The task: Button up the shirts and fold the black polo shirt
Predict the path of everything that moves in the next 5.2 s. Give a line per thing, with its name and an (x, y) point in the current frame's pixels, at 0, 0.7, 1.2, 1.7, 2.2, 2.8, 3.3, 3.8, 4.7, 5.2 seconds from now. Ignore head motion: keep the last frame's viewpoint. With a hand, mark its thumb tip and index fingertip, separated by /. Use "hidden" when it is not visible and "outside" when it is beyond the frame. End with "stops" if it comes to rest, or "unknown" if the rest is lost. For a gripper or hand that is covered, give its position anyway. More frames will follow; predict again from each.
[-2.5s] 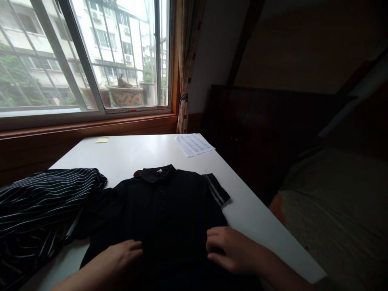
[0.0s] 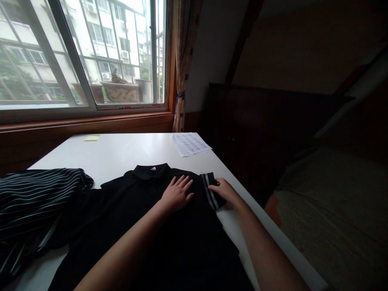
left hand: (194, 194)/(194, 180) (191, 192)/(194, 189) (190, 194)/(195, 187) (181, 186)/(186, 180) (179, 183)/(181, 171) (188, 189)/(191, 179) (188, 182)/(188, 171) (190, 191)/(193, 179) (183, 174)/(182, 166) (187, 172)/(182, 163)
right hand: (209, 186)/(210, 184) (219, 183)/(216, 177) (213, 186)/(214, 182) (192, 210)/(190, 204) (203, 202)/(205, 196) (208, 213)/(210, 208) (216, 218)/(217, 212) (207, 212)/(210, 207) (211, 214)/(214, 211) (209, 212)/(211, 208)

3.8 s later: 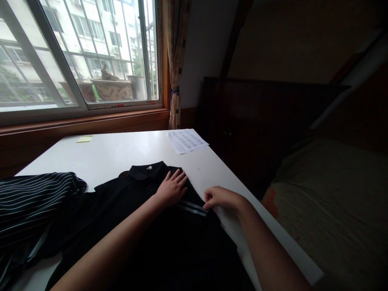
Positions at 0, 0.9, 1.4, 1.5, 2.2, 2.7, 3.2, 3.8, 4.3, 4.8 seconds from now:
black polo shirt: (155, 229) (155, 228) (154, 227) (154, 227) (155, 226) (154, 227) (155, 230) (153, 236) (152, 237) (156, 235)
left hand: (187, 189)/(189, 177) (179, 173)/(178, 164) (183, 170)/(178, 161) (184, 171)/(178, 161) (185, 169)/(187, 159) (194, 186)/(194, 173) (191, 176)/(191, 164) (141, 198)/(147, 190) (131, 203)/(134, 188) (151, 185)/(150, 178)
right hand: (205, 210)/(207, 204) (208, 211)/(211, 208) (206, 209)/(208, 206) (206, 210)/(208, 206) (208, 211)/(211, 208) (209, 210)/(213, 209) (209, 210)/(214, 206) (211, 207)/(213, 202) (166, 188)/(168, 178) (174, 186)/(176, 176)

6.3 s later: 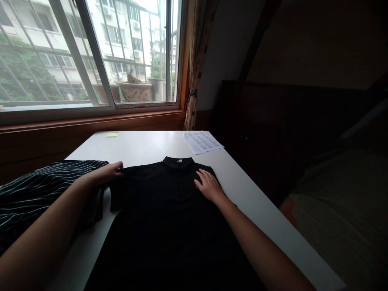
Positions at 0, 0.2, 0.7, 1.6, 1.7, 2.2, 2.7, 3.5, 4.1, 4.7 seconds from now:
left hand: (123, 175)/(122, 172) (121, 171)/(121, 167) (127, 161)/(132, 154) (124, 207)/(135, 195) (123, 210)/(134, 198) (123, 206)/(131, 202) (120, 209)/(134, 204) (117, 212)/(131, 206) (124, 212)/(129, 209) (126, 205)/(129, 196)
right hand: (196, 181)/(197, 172) (197, 180)/(198, 171) (133, 218)/(131, 201) (168, 190)/(170, 194) (167, 180)/(168, 181) (154, 167)/(154, 161) (150, 165)/(151, 159) (146, 174)/(145, 171) (157, 172)/(152, 168) (223, 197)/(225, 188)

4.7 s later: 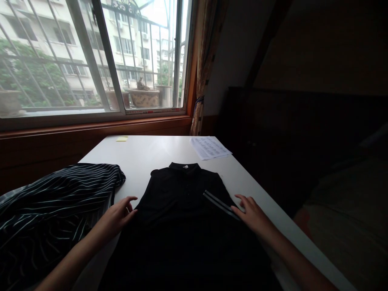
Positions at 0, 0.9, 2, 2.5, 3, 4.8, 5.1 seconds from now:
black polo shirt: (185, 230) (185, 234) (185, 228) (187, 224) (181, 209) (214, 227) (218, 230)
left hand: (137, 210)/(139, 201) (167, 187)/(171, 176) (171, 169)/(170, 163) (171, 166)/(170, 163) (155, 153)/(154, 151) (162, 262)/(168, 252) (141, 190)/(139, 180)
right hand: (234, 206)/(235, 196) (227, 201)/(223, 193) (223, 209)/(218, 201) (239, 215)/(237, 206) (217, 182)/(216, 176) (270, 202)/(268, 195) (287, 217)/(289, 217)

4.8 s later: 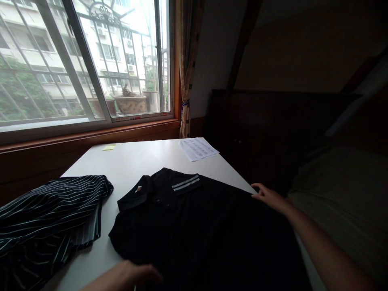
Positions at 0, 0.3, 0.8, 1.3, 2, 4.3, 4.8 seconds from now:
black polo shirt: (206, 226) (207, 228) (199, 229) (195, 229) (185, 219) (187, 223) (190, 226)
left hand: (149, 268)/(156, 257) (129, 198)/(127, 188) (114, 216)/(116, 204) (112, 214)/(114, 208) (136, 177)/(134, 177) unknown
right hand: (253, 195)/(252, 188) (268, 207)/(271, 207) (262, 191)/(263, 193) (243, 181)/(243, 181) (238, 174)/(236, 172) (267, 222)/(273, 224) (260, 205)/(264, 213)

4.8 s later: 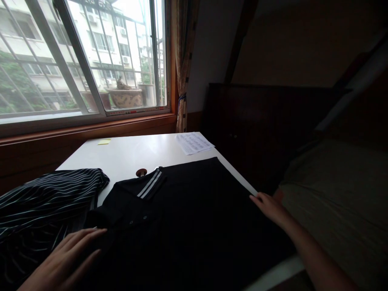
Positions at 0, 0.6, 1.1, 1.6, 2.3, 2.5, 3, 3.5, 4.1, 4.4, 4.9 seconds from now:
left hand: (98, 251)/(105, 228) (90, 249)/(97, 231) (152, 212)/(152, 194) (151, 210)/(150, 192) (140, 187)/(135, 176) (138, 185)/(134, 175) (136, 186)/(133, 175) (143, 215)/(147, 198) (146, 237)/(150, 213) (146, 236)/(152, 216) (166, 250)/(170, 223)
right hand: (251, 194)/(255, 201) (256, 195)/(260, 198) (182, 199)/(182, 184) (211, 174)/(214, 167) (196, 168)/(199, 161) (203, 165)/(208, 159) (210, 163)/(212, 158) (189, 177)/(191, 167) (194, 194)/(192, 181) (229, 189)/(228, 179) (173, 234)/(171, 210)

